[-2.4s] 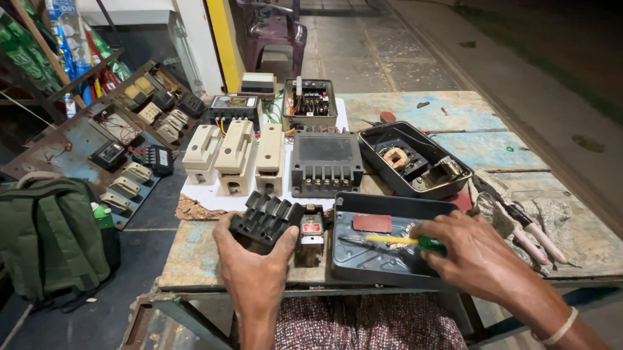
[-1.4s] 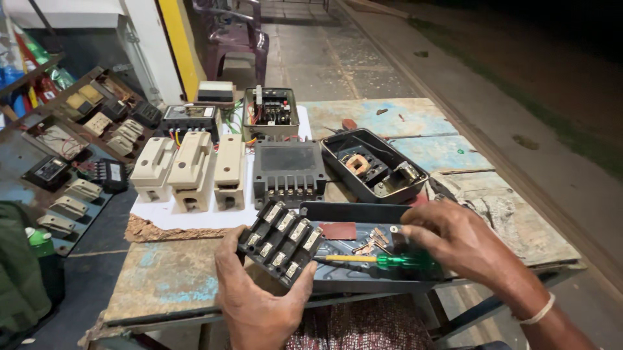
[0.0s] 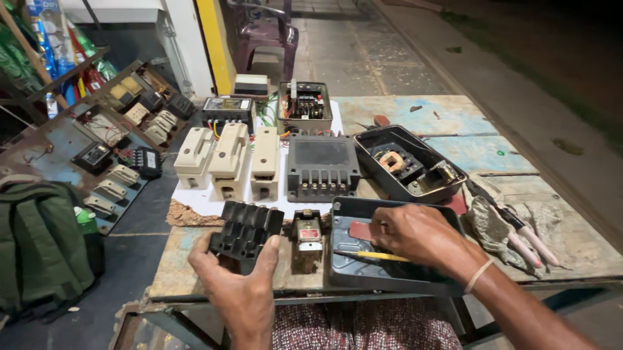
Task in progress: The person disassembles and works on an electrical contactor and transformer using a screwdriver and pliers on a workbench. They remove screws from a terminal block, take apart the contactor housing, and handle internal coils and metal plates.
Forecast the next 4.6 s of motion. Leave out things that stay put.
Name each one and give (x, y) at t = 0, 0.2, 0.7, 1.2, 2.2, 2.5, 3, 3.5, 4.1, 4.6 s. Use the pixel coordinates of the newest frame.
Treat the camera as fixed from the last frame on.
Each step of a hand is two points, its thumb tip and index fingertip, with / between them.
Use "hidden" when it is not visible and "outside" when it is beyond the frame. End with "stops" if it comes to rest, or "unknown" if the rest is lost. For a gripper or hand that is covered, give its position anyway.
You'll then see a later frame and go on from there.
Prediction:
black contactor terminal block: (247, 234) (242, 235) (256, 238) (294, 237) (318, 235) (314, 232) (341, 231) (415, 238) (416, 234) (386, 221)
green-handled screwdriver: (399, 258) (399, 258) (399, 258) (396, 228) (410, 218) stops
red sandpaper piece: (361, 230) (365, 228) (375, 232) (375, 232) (375, 232) (375, 232) (375, 232) hidden hidden hidden
thin dark plate: hidden hidden hidden hidden hidden (433, 208) (459, 192) (440, 227) (476, 183) hidden
left hand: (272, 238)/(215, 232) (271, 241)/(219, 232) (274, 249)/(225, 236) (302, 252)/(252, 230) (339, 258)/(274, 223) (336, 254)/(270, 219) (355, 258)/(284, 219) (423, 271)/(363, 215) (389, 238)/(382, 226) (373, 235)/(354, 215)
right hand: (376, 238)/(382, 231) (378, 234)/(389, 231) (394, 247)/(402, 231) (412, 239)/(409, 219) (440, 253)/(450, 252) (445, 225)/(447, 226) (462, 206)/(452, 202) (409, 236)/(398, 233) (453, 190)/(440, 204) (423, 174)/(435, 181)

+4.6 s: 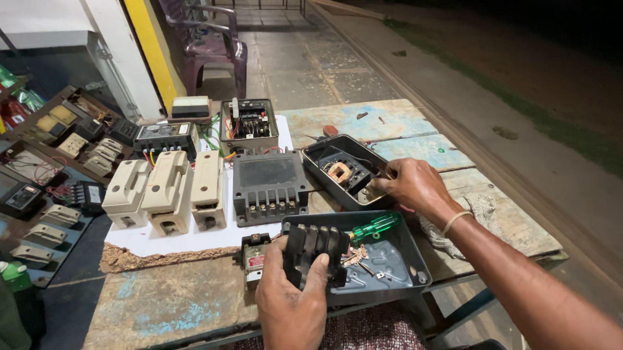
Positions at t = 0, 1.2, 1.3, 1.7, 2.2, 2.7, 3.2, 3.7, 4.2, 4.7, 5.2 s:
black contactor terminal block: (315, 255) (322, 243) (323, 245) hidden hidden hidden (310, 262) stops
metal bracket with iron core: (376, 188) (378, 256) (375, 256) (381, 248) (381, 247) (376, 245) (325, 228) (304, 220) (282, 234) (286, 243) (297, 283)
taped coil with black leads: (339, 172) (339, 172) (339, 172) (339, 172) (339, 172) (339, 172) (339, 172) (339, 172) (341, 176) (344, 171) (377, 182)
left hand: (323, 257)/(304, 237) (312, 263)/(310, 219) (308, 264)/(308, 214) (354, 287)/(333, 220) (397, 293)/(350, 217) (399, 292)/(361, 224) (351, 273)/(303, 214) (293, 260)/(289, 207) (223, 245)/(300, 222) (231, 249)/(296, 221) (251, 248)/(319, 246)
right hand: (373, 184)/(386, 188) (382, 244)/(381, 238) (383, 245)/(379, 235) (385, 241)/(378, 229) (391, 230)/(382, 221) (401, 225)/(383, 216) (361, 269)/(355, 249) (337, 169)/(346, 170) (341, 170)/(349, 178) (348, 165)/(356, 162) (391, 177)/(369, 168)

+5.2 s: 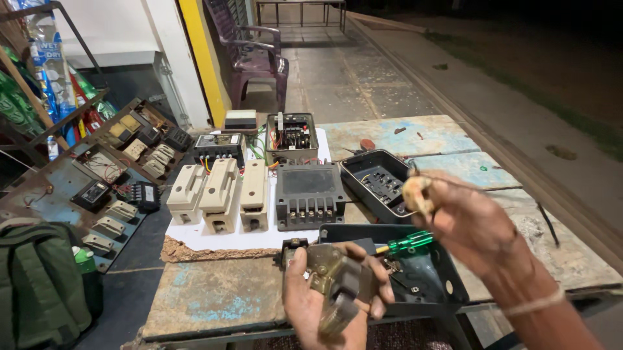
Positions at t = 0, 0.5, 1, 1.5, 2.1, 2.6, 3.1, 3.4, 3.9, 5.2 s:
metal bracket with iron core: (338, 285) (349, 305) (360, 321) (368, 327) (368, 335) (386, 341) (389, 347) outside (387, 348) outside
taped coil with black leads: (418, 195) (397, 305) (395, 333) (407, 340) (441, 329) (432, 334) outside outside outside outside
left hand: (298, 249)/(360, 252) (318, 260)/(357, 272) (340, 274)/(373, 284) (348, 280)/(386, 301) (331, 288)/(379, 302) (344, 296)/(390, 309) (349, 291)/(390, 307) (353, 296)/(397, 301) (345, 300)/(388, 310) (358, 305)/(401, 313)
right hand: (431, 191)/(409, 182) (415, 287)/(398, 267) (412, 316)/(397, 296) (432, 323)/(413, 295) (460, 316)/(438, 300) (456, 319)/(440, 304) (448, 324)/(428, 324) (448, 323)/(438, 321) (444, 343)/(435, 324) outside/(436, 326)

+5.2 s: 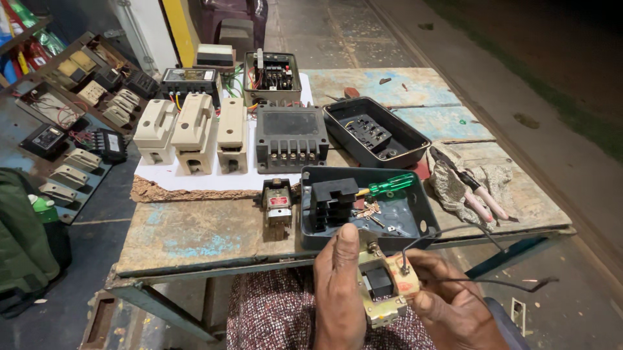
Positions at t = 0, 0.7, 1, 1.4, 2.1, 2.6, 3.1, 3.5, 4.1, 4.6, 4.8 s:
left hand: (341, 228)/(380, 238) (357, 228)/(384, 255) (362, 233)/(382, 257) (359, 239)/(380, 265) (358, 238)/(381, 261) (355, 235)/(387, 249) (345, 228)/(383, 244) (344, 228)/(382, 245) (341, 230)/(380, 242) (325, 235)/(361, 237) (332, 229)/(373, 237)
right hand: (421, 293)/(406, 256) (425, 301)/(411, 263) (426, 300)/(412, 262) (426, 306)/(410, 262) (422, 304)/(412, 262) (420, 306)/(412, 264) (413, 300)/(403, 265) (415, 303)/(404, 265) (416, 301)/(407, 264) (411, 300)/(408, 264) (415, 294)/(407, 262)

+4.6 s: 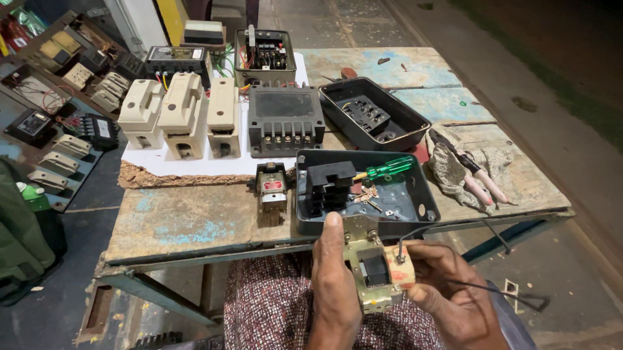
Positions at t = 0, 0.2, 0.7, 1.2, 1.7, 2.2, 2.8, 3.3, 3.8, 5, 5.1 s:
metal bracket with iron core: (372, 267) (374, 265) (382, 255) (382, 251) (389, 247) (389, 248) (390, 251) (385, 254) (384, 254) stops
taped coil with black leads: (400, 264) (401, 262) (407, 248) (410, 242) (415, 243) (412, 244) (419, 248) (413, 252) (410, 252) (454, 283) (449, 279)
left hand: (323, 220)/(359, 222) (330, 214)/(372, 222) (347, 214)/(379, 217) (345, 212)/(388, 228) (347, 213)/(385, 212) (370, 224)/(389, 212) (369, 222)/(389, 219) (361, 220)/(390, 223) (358, 220)/(387, 223) stops
right hand: (410, 285)/(406, 249) (414, 279)/(406, 247) (428, 262)/(401, 244) (432, 247)/(401, 239) (442, 246)/(418, 235) (439, 240)/(416, 238) (443, 247)/(413, 240) (433, 252)/(404, 242) (430, 252)/(401, 240) (486, 274)/(428, 238) (481, 268)/(425, 239)

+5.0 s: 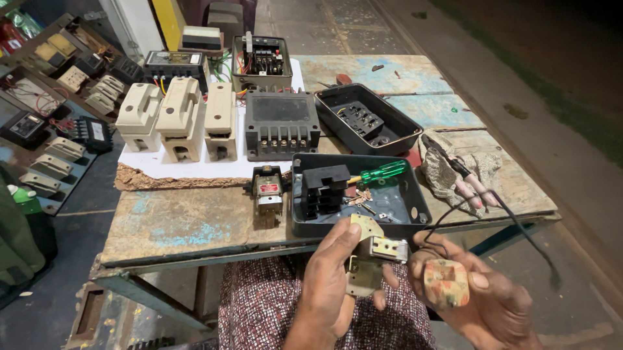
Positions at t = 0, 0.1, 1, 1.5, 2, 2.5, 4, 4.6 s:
metal bracket with iron core: (373, 254) (373, 253) (380, 259) (380, 253) (378, 250) (376, 253) (444, 224) (430, 235)
taped coil with black leads: (445, 283) (441, 280) (408, 263) (407, 255) (405, 255) (403, 255) (469, 250) (462, 257)
left hand: (352, 225)/(376, 229) (352, 224)/(377, 228) (348, 220)/(387, 237) (340, 216)/(371, 203) (330, 212)/(378, 220) (325, 213)/(380, 228) (385, 218)/(458, 221) (475, 284)/(419, 219)
right hand: (475, 274)/(420, 240) (470, 268)/(417, 240) (426, 253)/(405, 238) (427, 262)/(406, 236) (422, 258)/(403, 233) (417, 258)/(401, 235) (465, 271)/(453, 197) (480, 271)/(435, 208)

